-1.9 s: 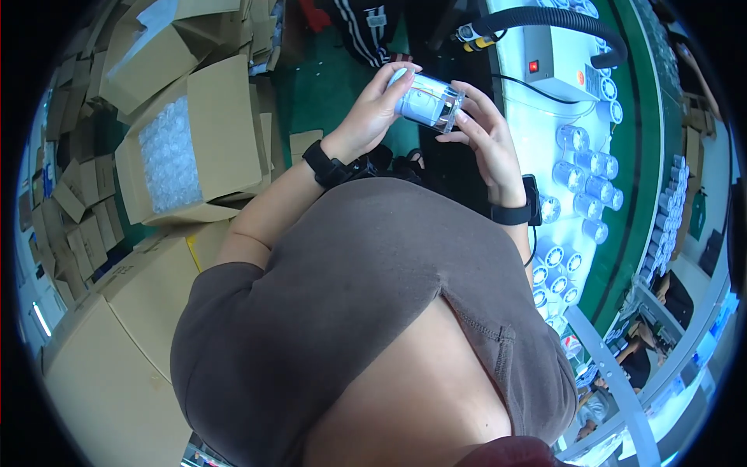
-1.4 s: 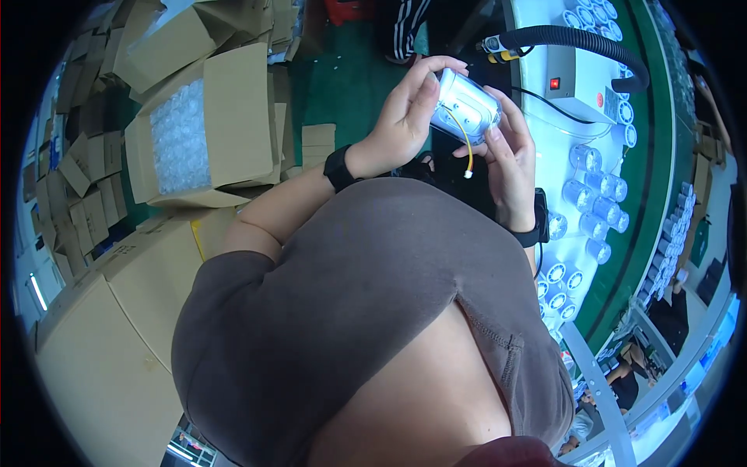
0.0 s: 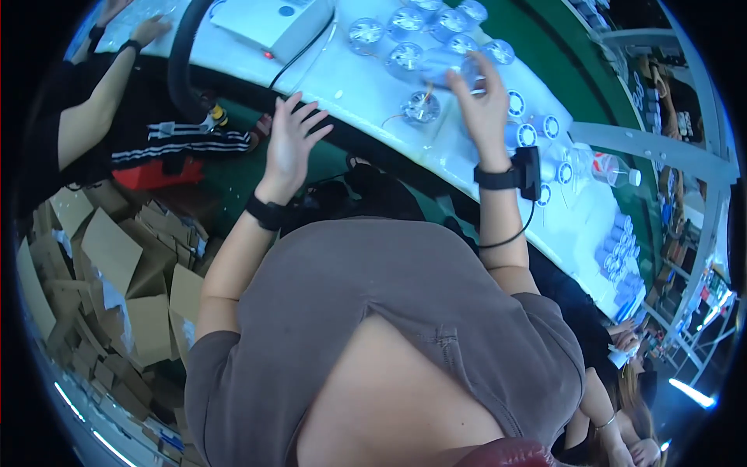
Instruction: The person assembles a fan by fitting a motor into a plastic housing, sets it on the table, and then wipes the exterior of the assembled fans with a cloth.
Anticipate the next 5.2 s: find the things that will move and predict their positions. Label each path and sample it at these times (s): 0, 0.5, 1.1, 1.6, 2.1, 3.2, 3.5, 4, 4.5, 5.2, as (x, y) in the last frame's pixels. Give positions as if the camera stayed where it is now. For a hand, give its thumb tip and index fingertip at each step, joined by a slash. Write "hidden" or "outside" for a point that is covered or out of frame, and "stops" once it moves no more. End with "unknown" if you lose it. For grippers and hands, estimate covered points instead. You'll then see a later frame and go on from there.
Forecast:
white fan motor body: (512, 104) (512, 104) (471, 147) (273, 192) (241, 144) (198, 205) (189, 231) (180, 235) (187, 236) (205, 255)
clear plastic fan housing: hidden hidden hidden hidden hidden hidden (182, 2) (171, 2) (182, 145) (241, 138)
left hand: (279, 101)/(305, 96) (301, 111)/(319, 108) (392, 109)/(407, 124) (252, 167)/(281, 166) (224, 147)/(242, 139) (190, 217)/(195, 196) (186, 243)/(186, 224) (172, 243)/(173, 222) (174, 237)/(176, 223) (190, 259)/(199, 245)
right hand: (445, 76)/(463, 55) (486, 103)/(502, 81) (479, 124)/(449, 118) (251, 169)/(264, 180) (312, 101)/(310, 96) outside (184, 12)/outside (172, 2)/outside (187, 128)/(175, 118) (245, 116)/(234, 121)

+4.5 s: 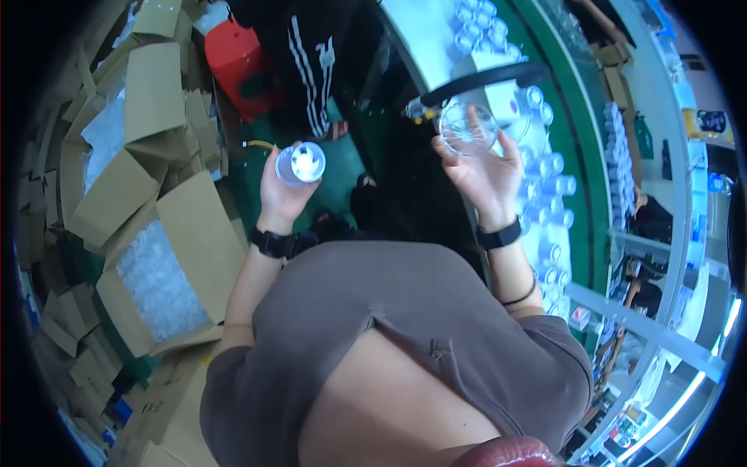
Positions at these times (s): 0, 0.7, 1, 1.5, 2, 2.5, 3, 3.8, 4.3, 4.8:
white fan motor body: (300, 163) (303, 199) (301, 199) (318, 198) (372, 177) (402, 187) (417, 195) (417, 195) (536, 249) (545, 226)
clear plastic fan housing: (467, 128) (373, 135) (371, 132) (384, 147) (427, 199) (445, 194) (428, 197) (427, 198) (541, 253) (548, 225)
left hand: (275, 150)/(297, 143) (276, 185)/(300, 182) (272, 187)/(297, 181) (292, 181)/(313, 182) (379, 167)/(366, 162) (396, 172)/(404, 165) (397, 193)/(414, 165) (406, 182)/(429, 158) (517, 204)/(523, 179) (501, 237)/(531, 209)
right hand: (496, 133)/(468, 105) (392, 124)/(378, 117) (376, 129)/(363, 125) (403, 139)/(389, 139) (431, 206)/(440, 170) (459, 203)/(452, 167) (435, 225)/(440, 170) (427, 220)/(437, 176) (538, 251)/(545, 247) (523, 226)/(543, 213)

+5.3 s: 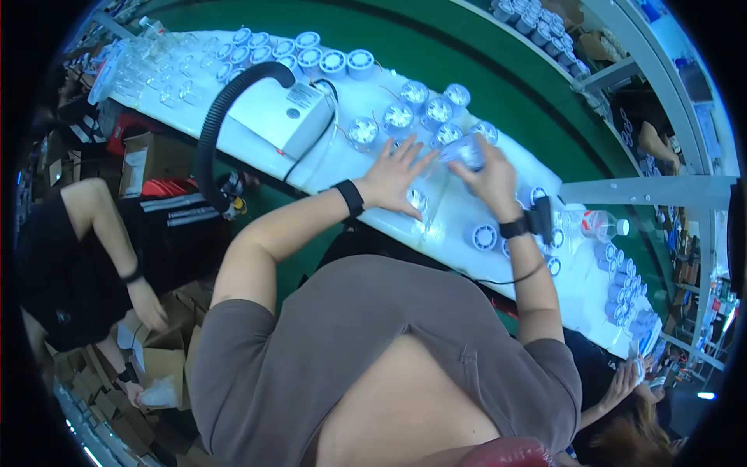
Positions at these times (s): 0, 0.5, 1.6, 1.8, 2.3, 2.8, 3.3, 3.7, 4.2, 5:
white fan motor body: (469, 116) (487, 83) (450, 49) (450, 49) (450, 49) (450, 49) (450, 49) (450, 49) (450, 49) hidden
clear plastic fan housing: (469, 115) (488, 82) (454, 46) (454, 46) (454, 46) (454, 46) (454, 46) (454, 46) (454, 46) hidden
white fan motor body: (462, 152) (473, 66) (431, 34) (431, 34) (431, 34) (431, 34) (431, 34) (431, 34) hidden hidden
clear plastic fan housing: (466, 151) (473, 64) (433, 31) (433, 31) (433, 31) (433, 31) (433, 31) (433, 31) hidden hidden
assembled fan in clear housing: (402, 155) (405, 154) (446, 47) (436, 50) (416, 17) (416, 17) (416, 17) (416, 17) (416, 17) hidden
assembled fan in clear housing: (414, 201) (414, 201) (519, 114) (528, 88) (484, 51) (484, 51) (484, 51) (484, 51) (484, 51) hidden
assembled fan in clear housing: (484, 133) (484, 133) (484, 133) (484, 133) (482, 130) (476, 110) (479, 91) (503, 78) (483, 51) (483, 51)
assembled fan in clear housing: (438, 112) (438, 112) (438, 112) (438, 112) (438, 112) (437, 110) (436, 102) (421, 47) (420, 42) hidden
assembled fan in clear housing: (413, 93) (413, 93) (413, 93) (413, 93) hidden hidden hidden (398, 51) (398, 49) hidden
assembled fan in clear housing: (456, 97) (456, 97) (456, 97) (456, 97) (456, 97) (452, 93) (451, 90) (442, 81) (442, 81) (485, 91)
assembled fan in clear housing: (398, 118) (398, 118) (398, 118) (398, 118) (398, 118) (398, 118) (398, 118) (398, 118) (412, 91) (431, 55)
left hand: (415, 215)/(432, 157) (397, 231)/(414, 185) (430, 53)/(432, 28) (426, 53)/(426, 34) (442, 106)/(448, 72) (429, 128)/(438, 97) (429, 123)/(433, 93) (434, 58)/(406, 41) (426, 82)/(411, 52) (438, 66)/(422, 47)
right hand: (453, 162)/(476, 132) (465, 55)/(483, 47) (486, 129)/(502, 107) (503, 90)/(520, 81) (467, 135)/(476, 112) (455, 114)/(453, 80) (457, 107)/(455, 82) (483, 84)/(489, 69) (456, 64)/(469, 55) (471, 103)/(483, 78)

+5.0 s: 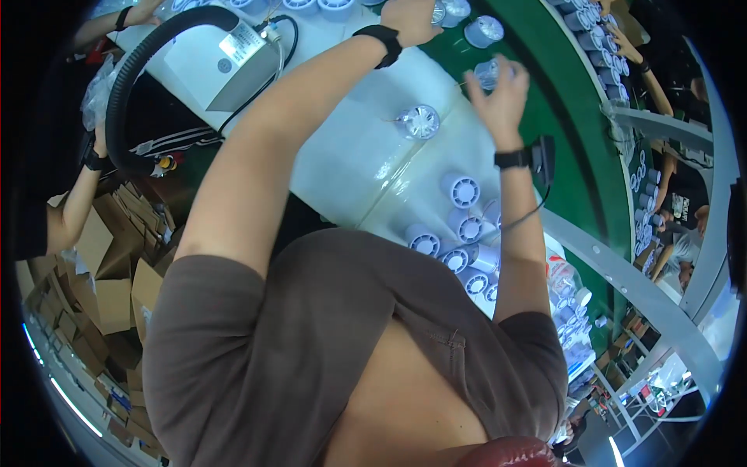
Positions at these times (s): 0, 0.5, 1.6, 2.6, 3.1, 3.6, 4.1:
assembled fan in clear housing: (490, 75) (479, 20) hidden hidden hidden hidden hidden
assembled fan in clear housing: (419, 121) (454, 37) hidden hidden hidden hidden hidden
white fan motor body: (462, 190) (462, 190) (462, 197) (352, 48) (327, 38) stops
white fan motor body: hidden hidden (505, 224) (368, 58) (362, 48) stops
white fan motor body: (467, 226) (467, 226) (467, 226) (470, 230) (472, 231) (473, 201) (321, 92)
white fan motor body: hidden hidden (513, 246) (516, 247) (518, 247) (517, 236) (501, 181)
left hand: (441, 27)/outside (429, 41)/(421, 20) (454, 201)/(486, 181) (347, 62)/(342, 23) (463, 249)/(488, 220) (470, 219)/(477, 188) (339, 107)/(327, 76)
right hand: (467, 83)/(494, 60) (444, 49)/(465, 23) (499, 91)/(513, 63) (371, 70)/(382, 34) (503, 236)/(533, 235) (498, 226)/(529, 221) (488, 178)/(523, 162)

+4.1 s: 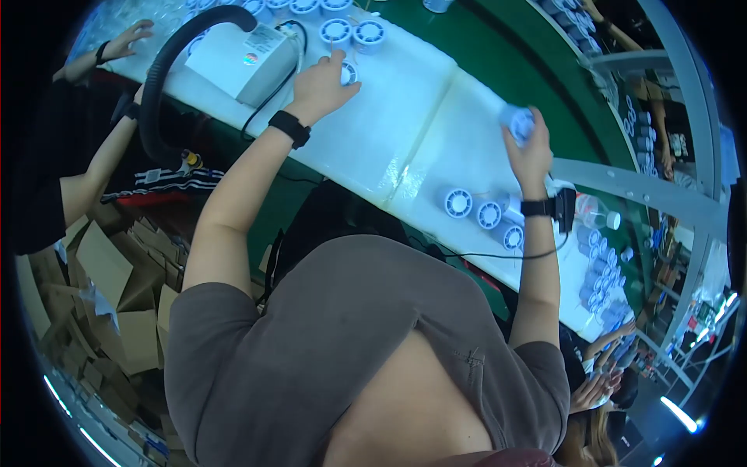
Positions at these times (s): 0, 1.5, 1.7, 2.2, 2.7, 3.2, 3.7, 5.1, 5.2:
white fan motor body: (343, 75) (341, 54) (341, 54) (341, 54) (341, 54) (341, 54) (341, 54) hidden hidden
white fan motor body: (518, 123) (411, 57) (411, 57) (411, 57) (411, 57) (411, 57) (411, 57) hidden hidden
white fan motor body: (458, 203) (361, 90) (356, 87) (343, 80) (343, 80) (343, 80) (343, 80) hidden hidden
white fan motor body: (488, 215) (430, 90) (430, 87) (430, 87) (430, 87) (430, 87) (430, 87) hidden hidden
white fan motor body: (511, 237) (511, 237) (511, 237) (487, 218) (382, 105) (382, 90) (382, 90) hidden hidden
white fan motor body: (512, 210) (512, 210) (520, 199) (540, 168) (411, 118) (408, 111) (408, 111) hidden hidden
white fan motor body: hidden hidden hidden (528, 196) (515, 166) (500, 136) (442, 65) hidden hidden
left hand: (362, 84)/(347, 60) (378, 99)/(373, 68) (388, 104)/(384, 69) (475, 227)/(495, 205) (390, 119)/(381, 86) (385, 105)/(382, 74) (405, 157)/(410, 130) (479, 217)/(483, 208) (507, 224)/(505, 217)
right hand: (505, 131)/(531, 110) (423, 100)/(435, 77) (496, 137)/(515, 114) (526, 175)/(538, 167) (409, 131)/(422, 106) (493, 142)/(509, 118) (472, 100)/(484, 68) (566, 220)/(571, 222) (562, 216)/(566, 218)

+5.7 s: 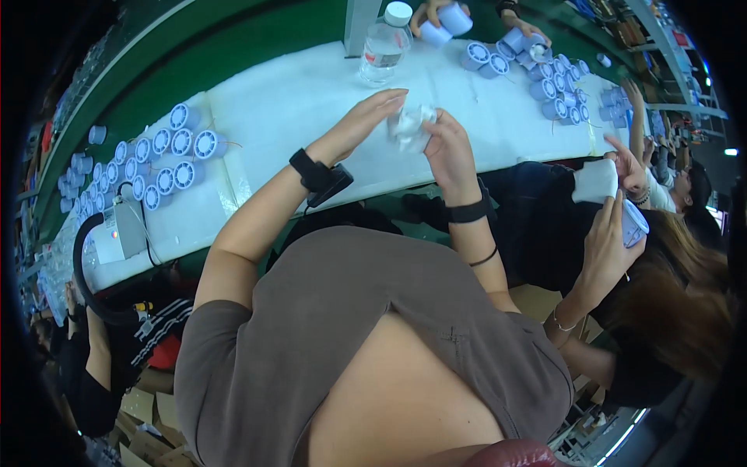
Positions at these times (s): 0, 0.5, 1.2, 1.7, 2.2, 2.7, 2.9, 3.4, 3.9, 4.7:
white cloth: (412, 126) (371, 141) (316, 144) (325, 121) (273, 127) (239, 143) (240, 156) (246, 155) (256, 145) (451, 124)
clear plastic bottle with red label: (384, 49) (384, 49) (384, 49) (384, 49) (382, 46) (309, 114) (296, 115) (298, 117) (327, 34) (301, 49)
left hand: (398, 94)/(407, 96) (365, 144)/(359, 138) (304, 121)/(318, 123) (304, 99)/(321, 101) (270, 123)/(275, 125) (216, 130)/(233, 128) (216, 138)/(235, 134) (224, 139)/(242, 135) (230, 133)/(246, 130) (395, 65)/(388, 39)
right hand: (426, 121)/(421, 116) (381, 133)/(381, 128) (339, 147)/(336, 131) (333, 119)/(334, 112) (364, 68)/(397, 34) (341, 135)/(321, 87) (337, 125)/(303, 84) (341, 123)/(305, 84) (306, 67)/(322, 30) (468, 115)/(460, 108)

